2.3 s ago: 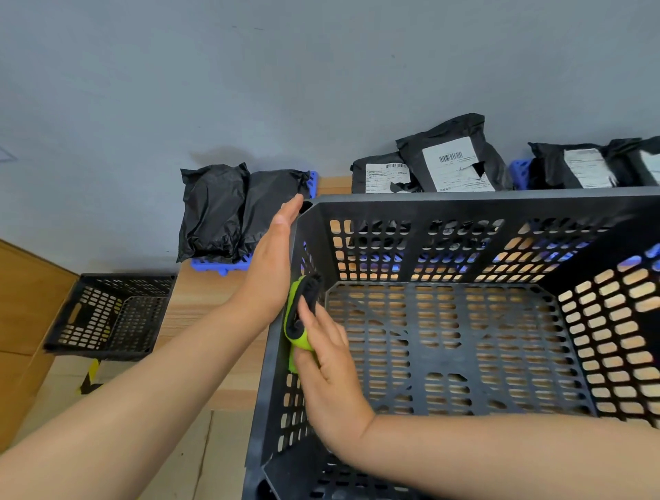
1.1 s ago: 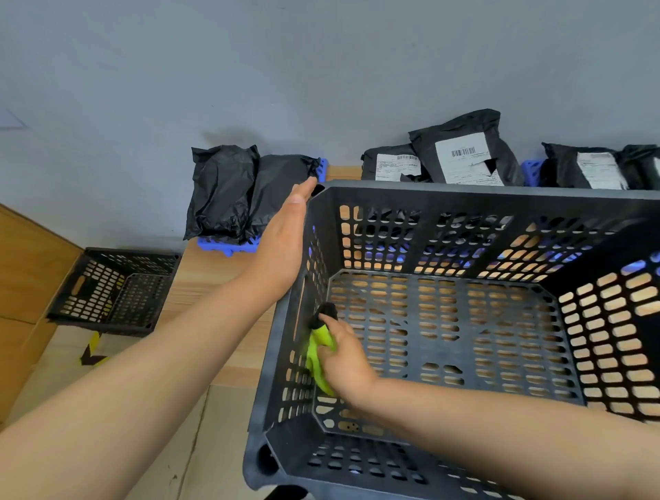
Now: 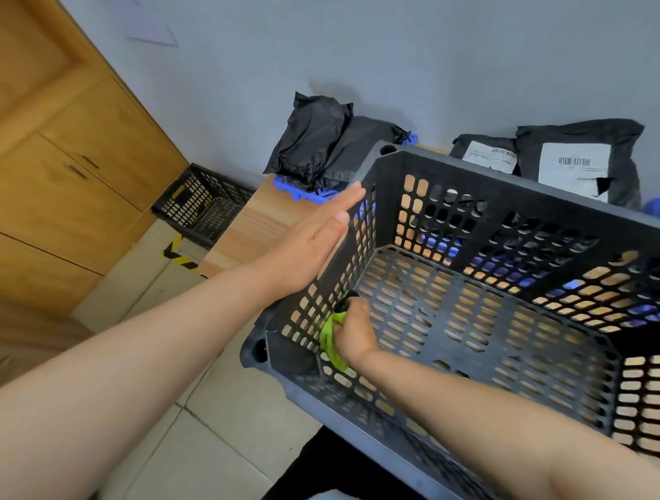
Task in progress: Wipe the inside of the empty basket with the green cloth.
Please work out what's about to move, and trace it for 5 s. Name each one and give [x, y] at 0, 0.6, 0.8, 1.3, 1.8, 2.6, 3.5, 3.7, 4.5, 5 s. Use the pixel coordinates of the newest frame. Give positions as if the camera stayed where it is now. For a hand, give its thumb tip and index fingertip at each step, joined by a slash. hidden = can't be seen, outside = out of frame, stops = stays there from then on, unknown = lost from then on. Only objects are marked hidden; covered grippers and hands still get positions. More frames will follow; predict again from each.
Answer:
green and black cloth: [333, 332] [307, 328] [307, 325] [326, 359] [305, 340] [326, 365] [384, 191] [369, 204] [301, 325] [370, 218]
left hand: [344, 214]/[359, 192] [342, 208]/[359, 191] [341, 208]/[359, 192] [341, 208]/[359, 192] [340, 207]/[360, 191] [339, 207]/[359, 192] [357, 206]/[358, 183] [362, 206]/[350, 171] [344, 206]/[349, 185] [344, 208]/[350, 187]
right hand: [336, 317]/[343, 301] [299, 330]/[307, 295] [301, 338]/[306, 301] [325, 349]/[327, 330] [306, 361]/[307, 301] [346, 363]/[313, 345] [380, 213]/[396, 170] [369, 232]/[374, 183] [307, 324]/[292, 314] [379, 244]/[374, 207]

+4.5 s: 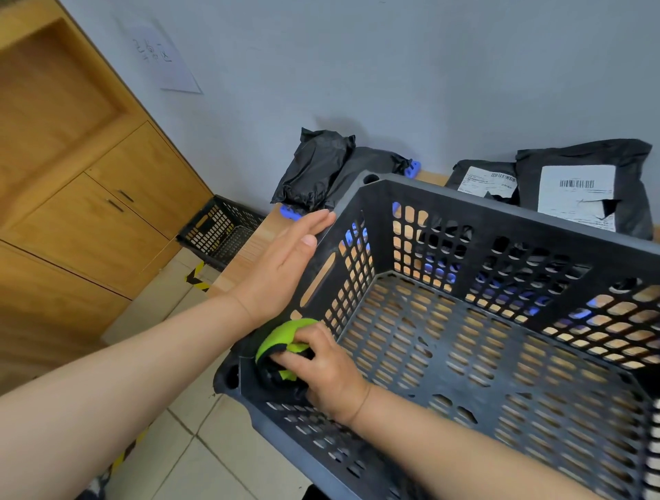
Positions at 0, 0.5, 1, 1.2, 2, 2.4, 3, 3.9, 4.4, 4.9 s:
green and black cloth: [282, 352] [359, 244] [337, 291] [304, 353] [345, 300] [366, 264] [305, 384] [381, 275] [353, 313] [322, 378]
left hand: [316, 234]/[329, 214] [316, 236]/[329, 215] [331, 250]/[340, 217] [330, 256]/[343, 220] [317, 255]/[339, 221] [315, 254]/[340, 223] stops
right hand: [288, 350]/[272, 340] [369, 270]/[362, 234] [340, 315]/[333, 278] [309, 371]/[300, 335] [356, 310]/[347, 291] [370, 288]/[370, 247] [323, 395]/[306, 373] [395, 286]/[393, 259] [358, 335]/[360, 299] [343, 396]/[311, 368]

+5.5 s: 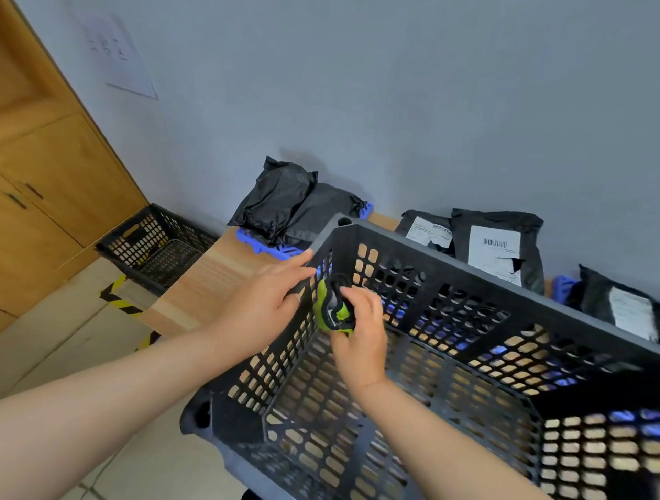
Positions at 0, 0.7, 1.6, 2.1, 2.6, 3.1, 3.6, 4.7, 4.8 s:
green and black cloth: [333, 304] [338, 276] [355, 258] [387, 267] [511, 334] [414, 289] [345, 268] [504, 343] [472, 325]
left hand: [296, 290]/[318, 262] [339, 205]/[357, 185] [375, 206]/[392, 212] [377, 208]/[389, 214] stops
right hand: [338, 328]/[340, 290] [334, 303]/[342, 264] [353, 270]/[365, 242] [400, 278]/[402, 258] [523, 346]/[543, 342] [394, 298]/[409, 282] [329, 296]/[340, 264] [500, 354]/[517, 350] [456, 331]/[470, 328]

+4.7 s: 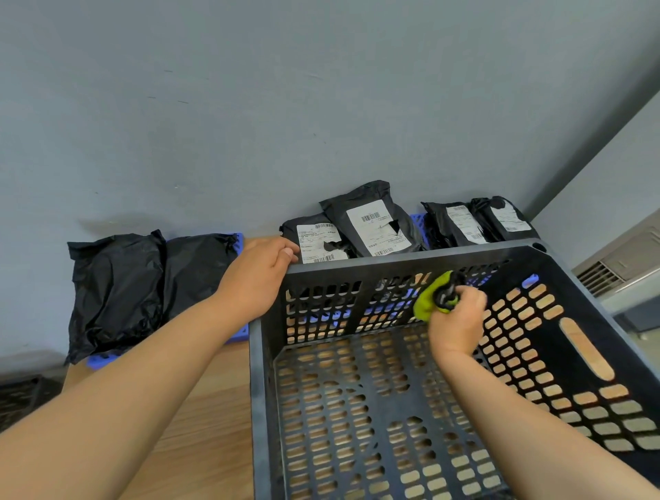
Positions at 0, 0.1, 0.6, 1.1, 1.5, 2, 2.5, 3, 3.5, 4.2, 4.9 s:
green and black cloth: [438, 295] [411, 297] [325, 325] [303, 332] [377, 326] [422, 318] [365, 325] [374, 334] [344, 330] [287, 349] [419, 324]
left hand: [285, 245]/[299, 248] [286, 246]/[299, 248] [285, 244]/[299, 248] [284, 244]/[299, 249] [284, 244]/[296, 246] [284, 243]/[294, 244] [283, 243]/[295, 245] [280, 243]/[293, 248] [280, 243]/[293, 249] [282, 246]/[291, 255] [392, 256]/[373, 261]
right hand: [441, 305]/[450, 295] [403, 309]/[412, 300] [327, 353]/[323, 329] [308, 358]/[305, 333] [397, 330]/[398, 313] [436, 329]/[442, 317] [355, 339]/[365, 327] [364, 333]/[389, 328] [331, 348]/[346, 334] [302, 387]/[292, 363] [430, 341]/[424, 323]

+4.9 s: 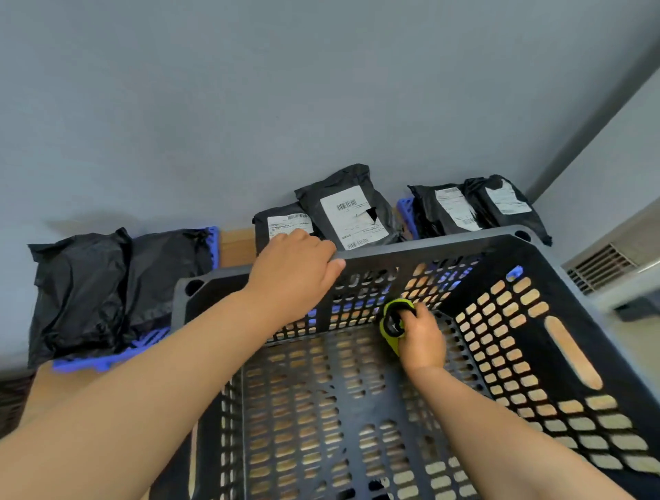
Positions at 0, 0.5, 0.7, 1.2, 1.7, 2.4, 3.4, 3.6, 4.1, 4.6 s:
green and black cloth: [396, 321] [440, 312] [407, 319] [424, 310] [414, 282] [471, 267] [455, 265] [477, 261] [439, 308] [424, 311]
left hand: [343, 253]/[329, 257] [360, 250]/[337, 267] [362, 247]/[338, 262] [362, 247]/[342, 258] [363, 244]/[343, 258] [362, 248]/[340, 266] [362, 241]/[343, 257] [362, 246]/[349, 261] [360, 247]/[357, 258] [360, 248]/[356, 260]
right hand: [406, 340]/[401, 319] [438, 321]/[446, 306] [412, 320]/[425, 306] [436, 313]/[447, 297] [399, 284]/[434, 267] [457, 281]/[493, 255] [451, 267]/[473, 252] [470, 269]/[499, 252] [437, 314]/[451, 307] [434, 306]/[444, 302]

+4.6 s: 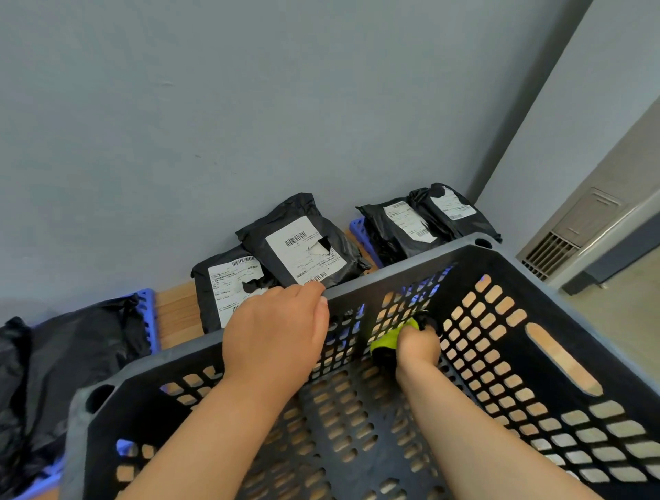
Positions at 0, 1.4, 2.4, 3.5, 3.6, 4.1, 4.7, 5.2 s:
green and black cloth: [400, 338] [375, 352] [367, 315] [329, 361] [325, 354] [275, 345] [278, 398] [251, 391]
left hand: [317, 293]/[315, 306] [319, 292]/[314, 304] [288, 301]/[310, 277] [248, 321]/[278, 292] [240, 317]/[268, 301] [205, 337]/[243, 312] [205, 335]/[241, 314] [198, 332]/[229, 320]
right hand: [410, 330]/[418, 323] [396, 345]/[406, 343] [372, 303]/[426, 305] [343, 357]/[372, 352] [336, 346]/[371, 347] [281, 339]/[332, 314] [283, 394]/[322, 376] [264, 387]/[299, 366]

